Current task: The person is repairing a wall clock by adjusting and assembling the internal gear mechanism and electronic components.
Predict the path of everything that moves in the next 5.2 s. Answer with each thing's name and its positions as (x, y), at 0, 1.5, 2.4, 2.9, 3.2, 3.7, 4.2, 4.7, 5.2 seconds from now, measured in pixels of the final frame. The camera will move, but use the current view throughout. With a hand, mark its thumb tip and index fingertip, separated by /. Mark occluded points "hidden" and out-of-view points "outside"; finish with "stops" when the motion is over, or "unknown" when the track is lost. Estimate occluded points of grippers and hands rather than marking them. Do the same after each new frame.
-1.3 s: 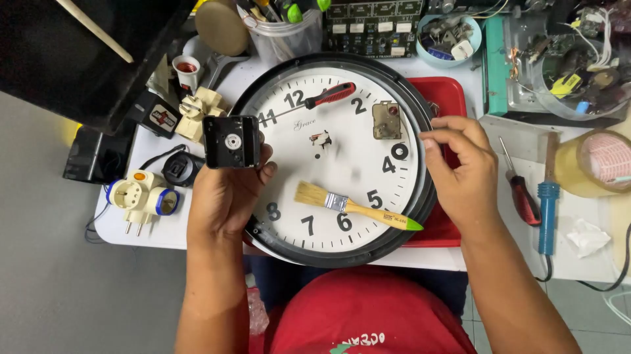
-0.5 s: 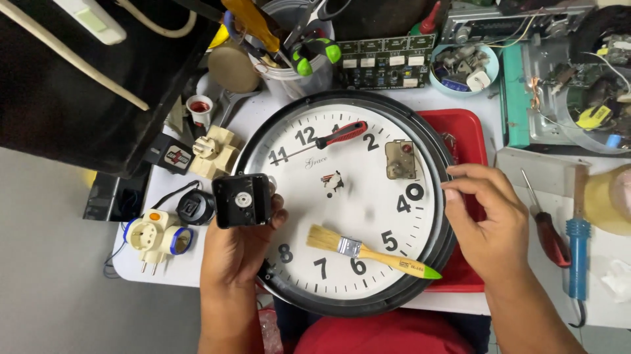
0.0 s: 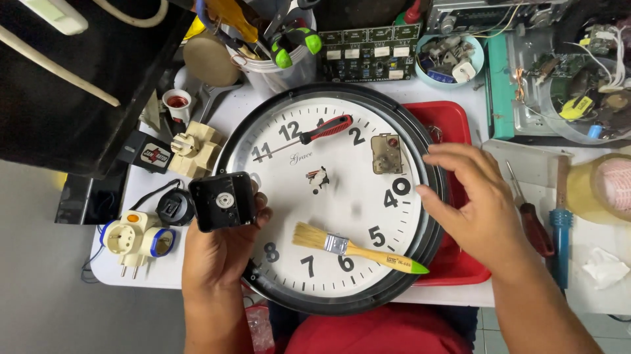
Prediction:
black square clock movement housing: (224, 202) (228, 192) (227, 190) (228, 187) (230, 186) (232, 186) (239, 185) (244, 193) (265, 183)
translucent movement cover with red knob: (386, 154) (396, 158) (377, 159) (363, 171) (362, 172) (351, 171) stops
left hand: (223, 199)/(239, 181) (236, 194)/(242, 175) (238, 193)/(240, 179) (238, 190)/(241, 177) (236, 190)/(241, 174) (240, 191)/(245, 175) (242, 192)/(249, 173) (235, 187)/(252, 190) (185, 206)/(189, 184)
right hand: (421, 191)/(426, 159) (381, 177)/(406, 127) (385, 181)/(371, 127) (375, 188)/(349, 145) (380, 189)/(344, 145) (334, 173)/(325, 156) (337, 208)/(340, 196) (259, 235)/(228, 162) (276, 214)/(253, 165)

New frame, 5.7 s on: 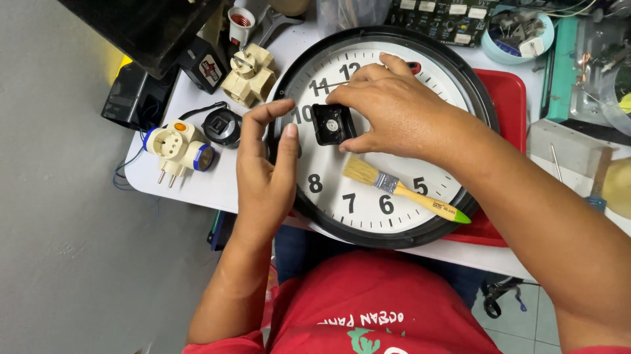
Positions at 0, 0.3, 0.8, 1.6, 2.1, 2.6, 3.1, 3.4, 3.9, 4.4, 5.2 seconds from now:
black square clock movement housing: (333, 124) (333, 125) (346, 129) stops
small black gear and coil assembly: (380, 118) (380, 118) (380, 118) (380, 118) (383, 117) (389, 118) (387, 120) (386, 116) (385, 112) (389, 102) (391, 87)
left hand: (288, 129)/(287, 106) (301, 133)/(296, 118) (305, 136)/(299, 115) (366, 132)/(369, 119) (375, 118)/(371, 117) (376, 112)/(372, 116) (374, 115)/(374, 115) (374, 113)/(373, 110) (376, 107)/(374, 105) (376, 97)/(376, 99) (379, 88)/(384, 81)
right hand: (343, 152)/(330, 107) (343, 151)/(329, 104) (346, 156)/(328, 101) (405, 165)/(401, 149) (400, 158)/(404, 156) (400, 159)/(407, 157) (401, 159)/(406, 156) (409, 149)/(411, 147) (415, 150)/(416, 147) (441, 146)/(437, 123) (491, 97)/(488, 82)

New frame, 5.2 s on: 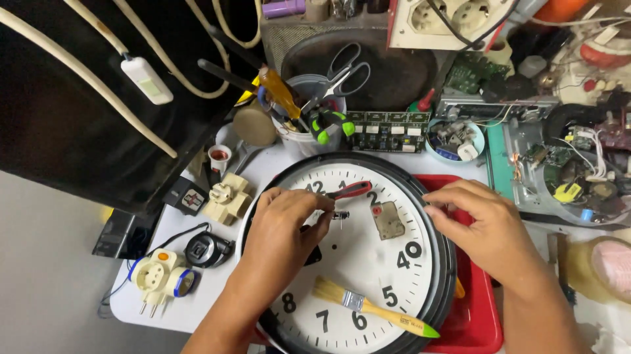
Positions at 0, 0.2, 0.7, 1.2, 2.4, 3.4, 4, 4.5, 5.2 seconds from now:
small black gear and coil assembly: (339, 215) (336, 213) (342, 220) (354, 246) (350, 251) (345, 238) (343, 249) (362, 268) (362, 270)
small white plastic gear: hidden hidden hidden hidden hidden hidden (389, 293) (411, 290) (384, 298)
left hand: (329, 218)/(331, 213) (324, 214)/(326, 211) (327, 219)/(330, 222) (342, 241)/(342, 243) (340, 262)/(339, 242) (334, 248)/(338, 231) (337, 253)/(344, 242) (349, 270)/(352, 263) (357, 273)/(349, 261)
right hand: (429, 214)/(424, 201) (429, 215)/(422, 200) (374, 239)/(365, 202) (362, 253)/(355, 227) (355, 268)/(353, 233) (374, 277)/(369, 270) (391, 296)/(392, 296) (411, 294)/(410, 287) (387, 301)/(386, 297)

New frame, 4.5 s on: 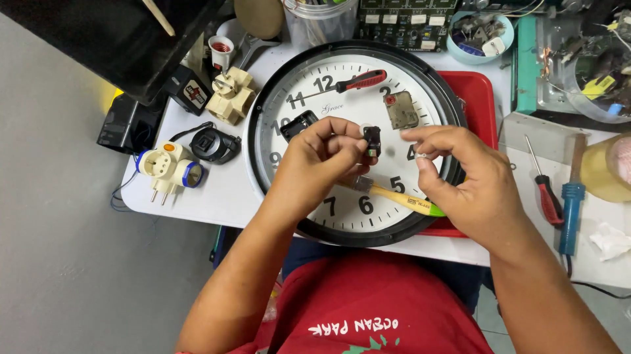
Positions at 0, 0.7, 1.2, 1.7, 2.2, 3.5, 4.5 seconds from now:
small black gear and coil assembly: (372, 142) (373, 143) (374, 149) (382, 157) (385, 160) (386, 166) (386, 168)
small white plastic gear: (422, 156) (394, 165) (417, 158) (415, 147) (413, 142) (400, 159) (399, 157)
left hand: (358, 145)/(362, 140) (367, 147)/(359, 137) (364, 153)/(372, 136) (368, 160)/(374, 152) (371, 159)/(377, 158) (383, 167)/(386, 147) (386, 168)/(384, 154)
right hand: (422, 162)/(422, 154) (396, 168)/(396, 164) (417, 160)/(422, 152) (422, 155)/(405, 166) (397, 165)/(394, 153) (400, 157)/(396, 145) (403, 159)/(397, 147)

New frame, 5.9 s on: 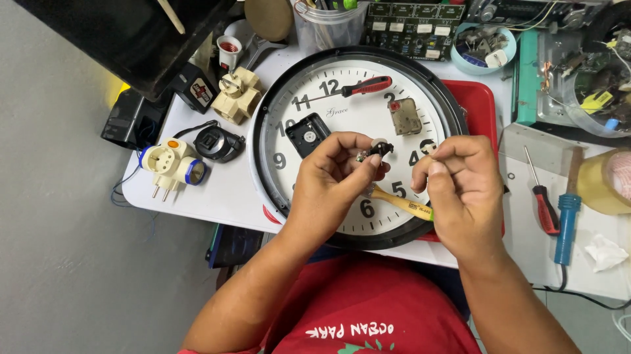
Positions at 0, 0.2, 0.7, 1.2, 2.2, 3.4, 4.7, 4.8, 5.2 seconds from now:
small black gear and coil assembly: (376, 152) (376, 152) (376, 153) (375, 153) (387, 156) (396, 175) (398, 170) stops
small white plastic gear: (429, 150) (428, 162) (392, 171) (385, 179) (400, 171) (404, 169) (406, 157) stops
left hand: (377, 161)/(376, 149) (377, 161)/(376, 148) (375, 160)/(373, 146) (377, 161)/(373, 146) (386, 171)/(382, 152) (391, 174)/(399, 158) (389, 170)/(398, 153) stops
right hand: (435, 164)/(434, 158) (423, 170)/(427, 158) (396, 184)/(400, 176) (383, 192)/(390, 185) (399, 179)/(407, 175) (409, 178)/(412, 167) (410, 173)/(411, 168) (409, 172)/(408, 168) (406, 170)/(407, 167)

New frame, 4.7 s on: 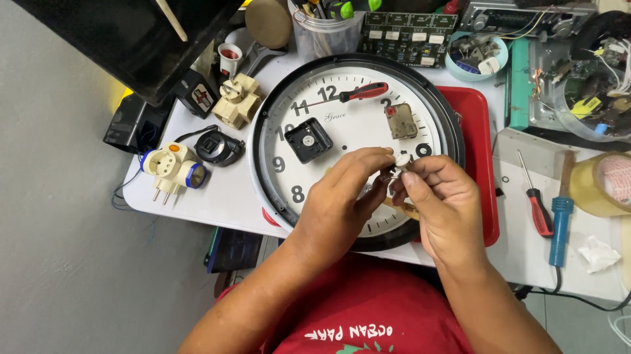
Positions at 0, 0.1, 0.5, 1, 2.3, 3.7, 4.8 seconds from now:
small white plastic gear: (402, 160) (401, 159) (399, 161) (399, 160) (399, 174) (399, 174) (412, 173)
left hand: (386, 173)/(394, 156) (386, 173)/(393, 156) (387, 175)/(392, 157) (387, 176)/(391, 159) (393, 182)/(389, 165) (386, 180)/(391, 161) (402, 198)/(394, 162)

